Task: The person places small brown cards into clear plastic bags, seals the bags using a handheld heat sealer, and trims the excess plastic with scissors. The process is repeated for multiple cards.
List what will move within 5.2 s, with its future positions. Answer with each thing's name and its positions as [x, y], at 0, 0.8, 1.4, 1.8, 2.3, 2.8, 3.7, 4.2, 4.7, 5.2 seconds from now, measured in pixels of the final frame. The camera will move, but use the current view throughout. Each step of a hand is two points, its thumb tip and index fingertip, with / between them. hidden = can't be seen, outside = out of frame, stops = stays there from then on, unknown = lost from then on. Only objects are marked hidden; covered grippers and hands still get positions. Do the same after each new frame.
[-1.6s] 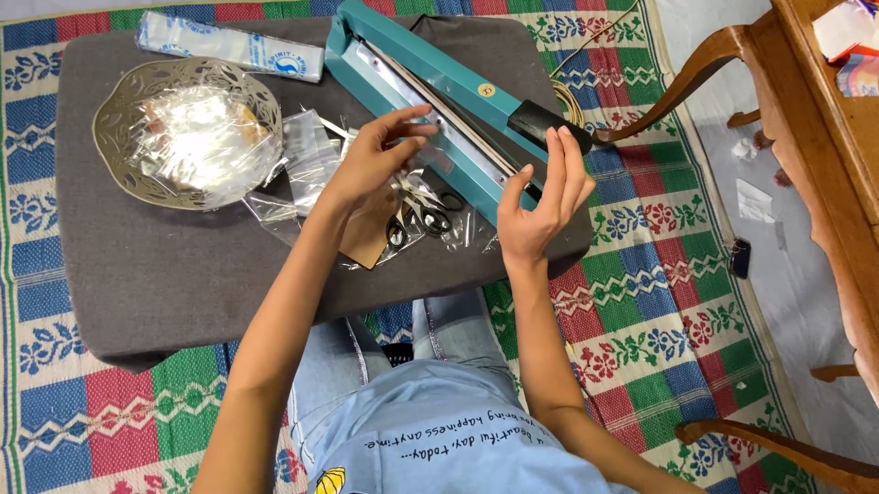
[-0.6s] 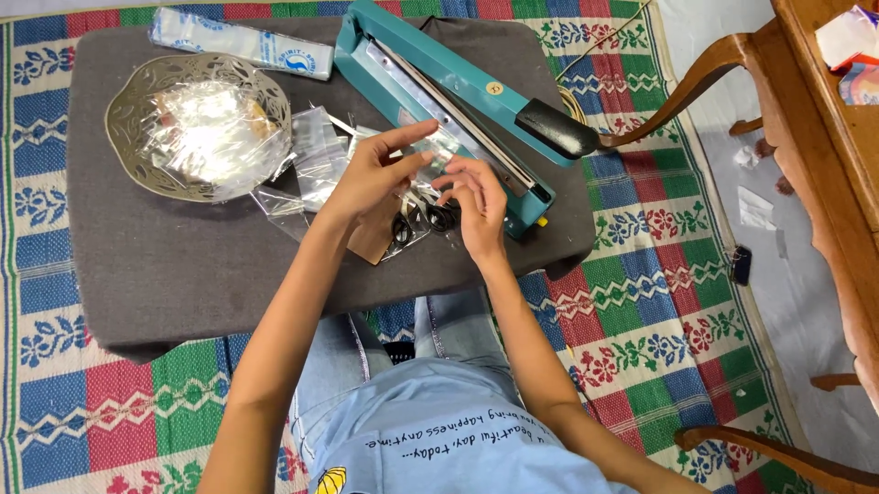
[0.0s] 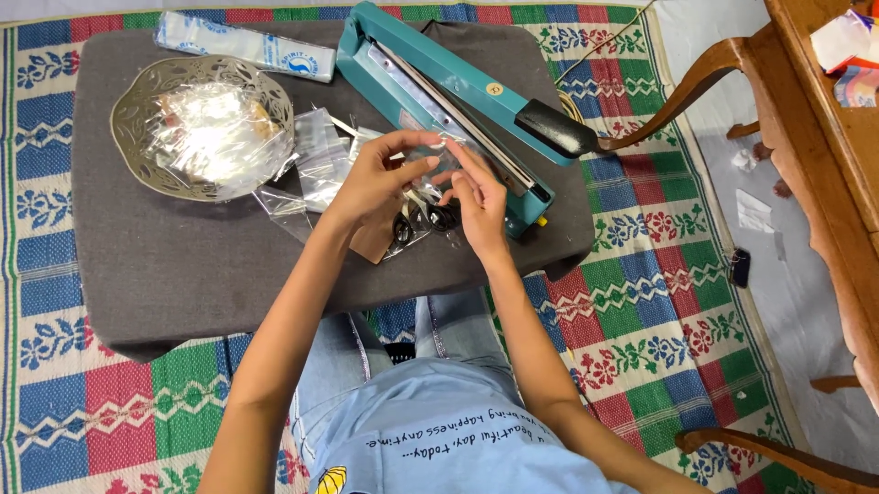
small clear plastic bag: [442, 154] [448, 154] [442, 151] [451, 142] [447, 142] [447, 139] [448, 137] [451, 135] [444, 140] [440, 140]
left hand: [436, 158]/[436, 132] [450, 171]/[451, 126] [450, 172]/[453, 130] [446, 158]/[450, 120] [445, 153]/[445, 113] [446, 148]/[448, 112] [445, 143]/[451, 106] [444, 141]/[449, 106] [438, 147]/[441, 111] [434, 153]/[426, 132]
right hand: [456, 172]/[451, 140] [462, 172]/[462, 135] [461, 168]/[467, 129] [469, 178]/[473, 136] [530, 172]/[558, 133] [546, 179]/[569, 143] [550, 187]/[550, 159] [529, 183]/[539, 158] [524, 184]/[536, 162] [522, 189]/[535, 166]

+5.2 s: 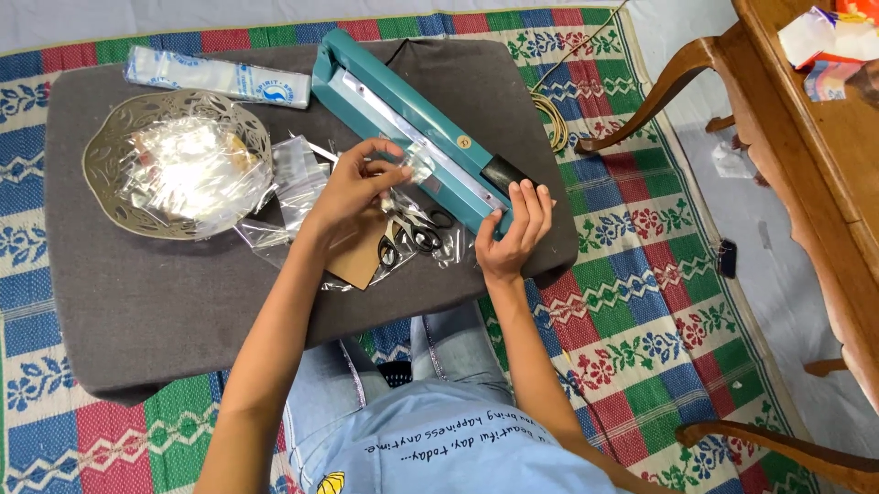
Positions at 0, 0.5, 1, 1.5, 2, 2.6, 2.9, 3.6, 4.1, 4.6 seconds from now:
left hand: [413, 178]/[404, 157] [411, 179]/[399, 153] [407, 184]/[398, 170] [409, 186]/[395, 183] [406, 187]/[393, 186] [401, 173]/[392, 181] [402, 174]/[391, 183] [402, 173]/[392, 184] stops
right hand: [504, 208]/[515, 185] [498, 217]/[515, 186] [501, 214]/[514, 187] [504, 212]/[515, 189] [506, 212]/[513, 189] [509, 207]/[516, 186] [514, 200]/[518, 182] [517, 186]/[519, 171] [519, 190]/[526, 177] [430, 171]/[414, 159]

